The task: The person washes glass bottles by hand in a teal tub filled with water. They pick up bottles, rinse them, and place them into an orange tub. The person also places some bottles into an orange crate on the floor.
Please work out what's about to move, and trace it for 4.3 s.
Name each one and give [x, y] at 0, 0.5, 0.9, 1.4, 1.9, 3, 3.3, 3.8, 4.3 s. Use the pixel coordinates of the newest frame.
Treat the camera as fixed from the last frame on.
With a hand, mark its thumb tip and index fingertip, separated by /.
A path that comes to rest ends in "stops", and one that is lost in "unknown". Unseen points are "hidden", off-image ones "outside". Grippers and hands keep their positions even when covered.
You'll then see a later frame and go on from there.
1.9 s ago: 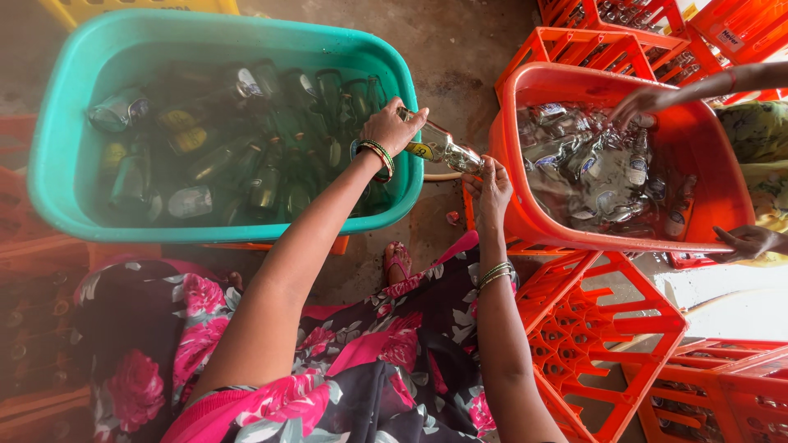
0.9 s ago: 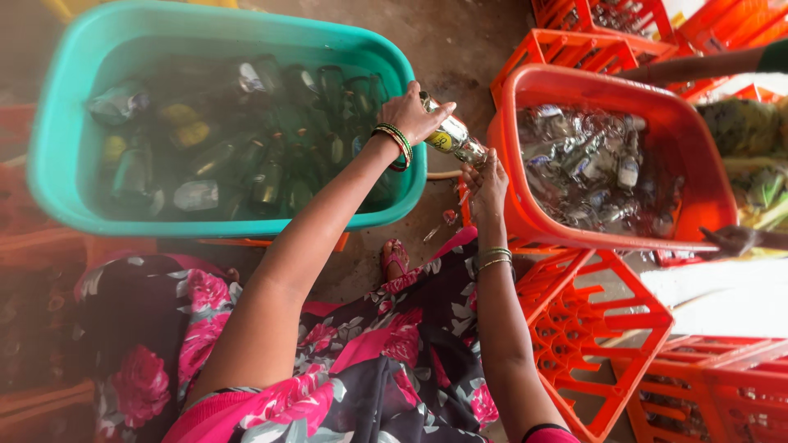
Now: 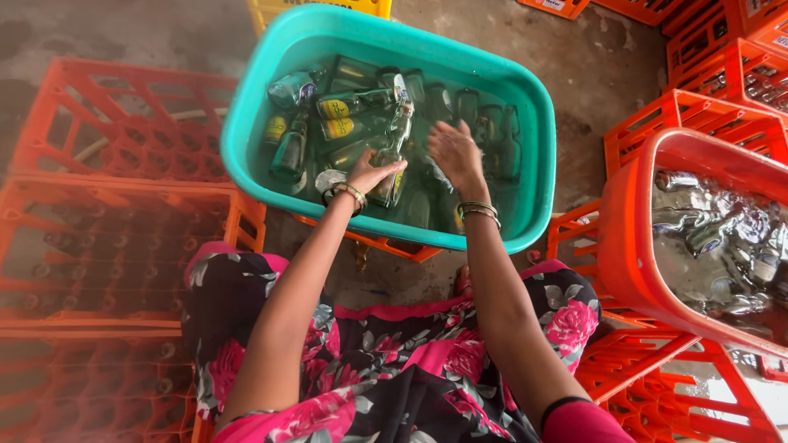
glass bottle with yellow label: [392, 160] [407, 140] [422, 129] [411, 158] [377, 133] hidden hidden hidden hidden
clear unlabelled glass bottle: [291, 148] [291, 148] [291, 148] [291, 148] [291, 148] [291, 148] [291, 148] [300, 147] [381, 94]
left hand: [409, 159]/[393, 149] [409, 168]/[396, 124] [410, 149]/[413, 113] [440, 156]/[405, 164] [394, 136]/[370, 98] [130, 343]/[112, 353] [145, 328]/[140, 332] [76, 351]/[89, 355] [378, 164]/[348, 102]
right hand: [455, 119]/[434, 125] [464, 124]/[457, 115] [475, 121]/[450, 124] [476, 137]/[443, 155] [442, 99]/[416, 116] [411, 134]/[407, 121] [343, 139]/[344, 134] [308, 146]/[319, 145] [368, 126]/[390, 94]

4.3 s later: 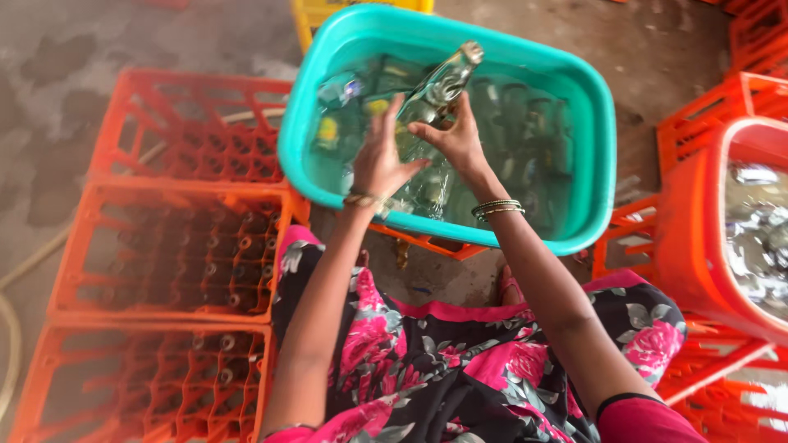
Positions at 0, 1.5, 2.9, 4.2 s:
clear unlabelled glass bottle: [436, 91] [466, 191] [503, 156] [630, 175]
left hand: [426, 165]/[396, 100] [439, 214]/[422, 178] [467, 191]/[456, 151] [584, 136]/[556, 142]
right hand: [415, 125]/[438, 90] [490, 205]/[490, 179] [527, 162]/[537, 129] [664, 174]/[635, 188]

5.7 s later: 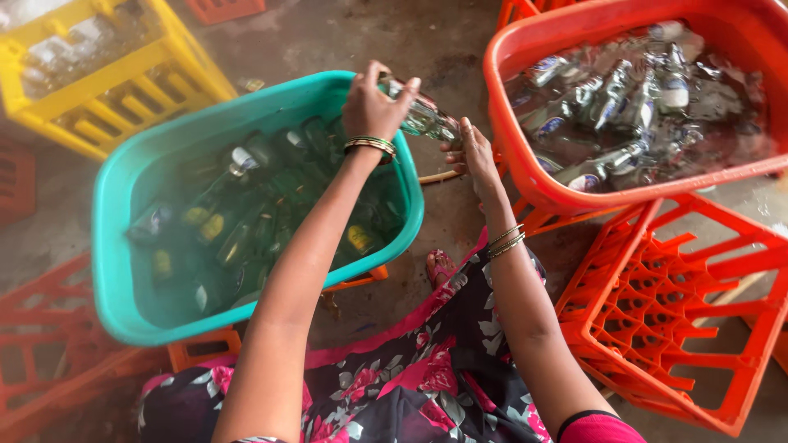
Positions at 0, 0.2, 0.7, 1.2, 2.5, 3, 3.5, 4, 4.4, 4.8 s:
clear unlabelled glass bottle: [421, 113] [382, 132] [315, 216] [316, 222] [319, 231] [322, 233] [320, 231] [329, 215] [331, 206] [329, 207]
left hand: [418, 79]/[386, 74] [379, 110]/[337, 92] [308, 248]/[290, 217] [320, 245]/[282, 216] [308, 254]/[291, 222] [315, 256]/[297, 227] [310, 256]/[286, 220] [304, 248]/[288, 215] [310, 253]/[305, 227] [310, 254]/[303, 235]
right hand: [465, 117]/[453, 126] [420, 132]/[407, 146] [336, 207]/[332, 182] [349, 211]/[333, 193] [346, 243]/[356, 207] [352, 242]/[355, 213] [350, 242]/[355, 213] [364, 235]/[384, 211] [356, 239]/[385, 216] [357, 241]/[384, 217]

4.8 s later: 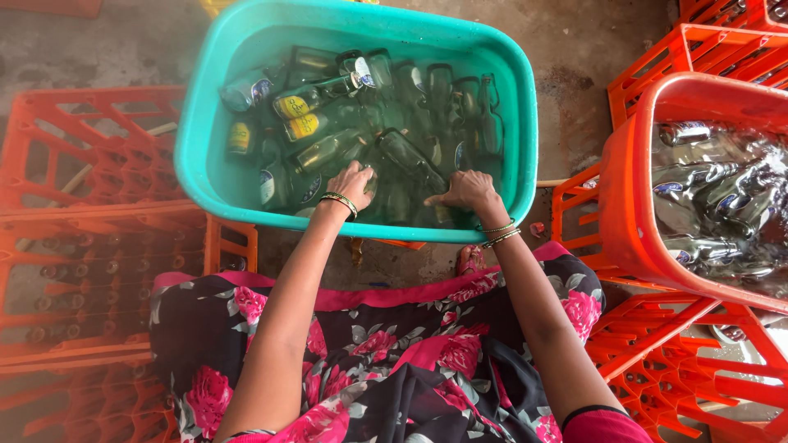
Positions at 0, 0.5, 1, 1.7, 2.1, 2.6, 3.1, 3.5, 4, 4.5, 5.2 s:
clear unlabelled glass bottle: [411, 160] [412, 161] [408, 107] [396, 116] [393, 137] [409, 155] [440, 153] [433, 155] [430, 141] [441, 130] [395, 109]
left hand: [369, 196]/[371, 174] [370, 195]/[371, 175] [363, 114]/[373, 99] [335, 100]/[358, 127] [347, 92]/[363, 113] [363, 117]/[372, 146] [383, 125]/[395, 149] [396, 132]/[392, 131] [412, 120]/[400, 99] [435, 108]/[420, 83] [393, 91]/[391, 79]
right hand: [424, 205]/[455, 194] [427, 205]/[453, 194] [434, 100]/[458, 98] [462, 104]/[462, 113] [464, 117]/[465, 130] [478, 142]/[475, 151] [491, 160]/[494, 141] [481, 174]/[487, 146] [471, 175]/[477, 146] [473, 172]/[484, 144] [442, 157]/[430, 156]

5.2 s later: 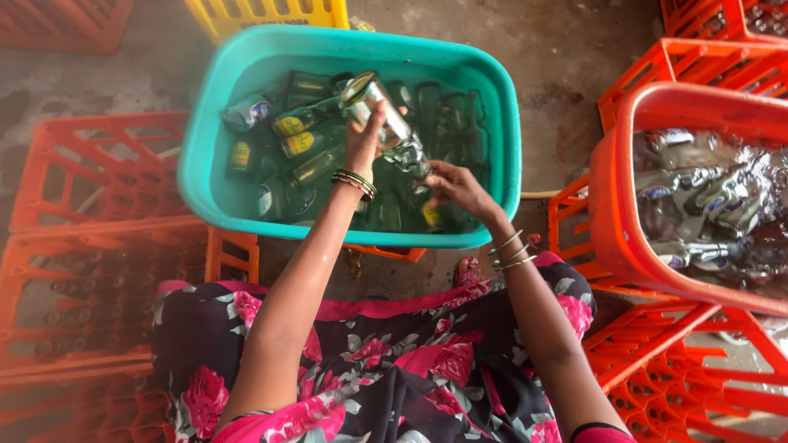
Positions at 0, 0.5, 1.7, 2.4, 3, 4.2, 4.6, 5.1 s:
clear unlabelled glass bottle: [387, 124] [346, 153] outside hidden hidden hidden hidden hidden
glass bottle with blue and white label: [313, 196] [313, 196] [313, 196] [313, 196] [313, 196] [313, 196] [353, 192] [345, 193]
left hand: [383, 107]/[382, 96] [343, 118]/[342, 121] [29, 420]/outside [115, 397]/[88, 393] [133, 375]/[112, 365] [351, 356]/[343, 342] [331, 359]/[323, 348] [355, 223]/[350, 216]
right hand: [433, 170]/[423, 170] [393, 134]/[382, 130] [343, 195]/[319, 165] [388, 158]/[375, 143] [379, 125]/[384, 103] [357, 171]/[367, 158] [366, 192]/[374, 172] [376, 196]/[376, 174]

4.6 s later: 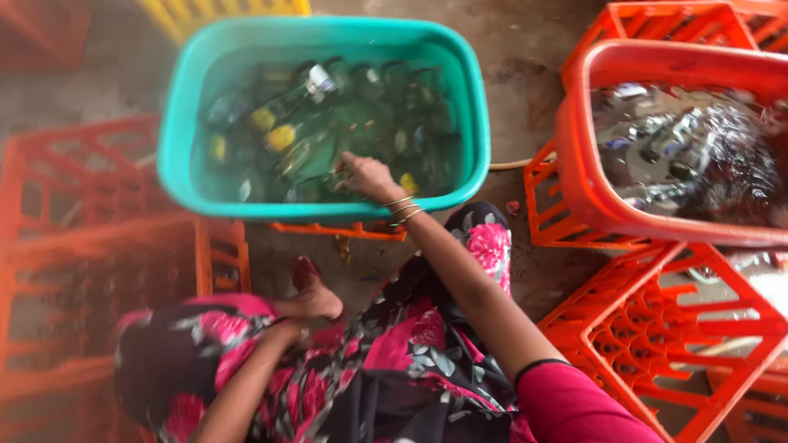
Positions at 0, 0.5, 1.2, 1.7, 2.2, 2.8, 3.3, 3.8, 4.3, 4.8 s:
glass bottle with blue and white label: [320, 186] [321, 192] [337, 119] [359, 159] [355, 146] [375, 161] [339, 132] [327, 123] [324, 118] [322, 115]
left hand: [322, 349]/[313, 340] [326, 215]/[320, 209] [312, 142]/[314, 126] [326, 142]/[317, 151] [310, 139]/[334, 152] [338, 138]/[336, 147] [294, 101]/[294, 112] [279, 88]/[278, 97] [275, 83]/[272, 93] [273, 77]/[269, 86]
right hand: [335, 186]/[340, 166] [346, 189]/[343, 168] [362, 83]/[374, 77] [410, 128]/[417, 126] [395, 134]/[392, 124] [419, 137]/[419, 149] [436, 152]/[437, 135] stops

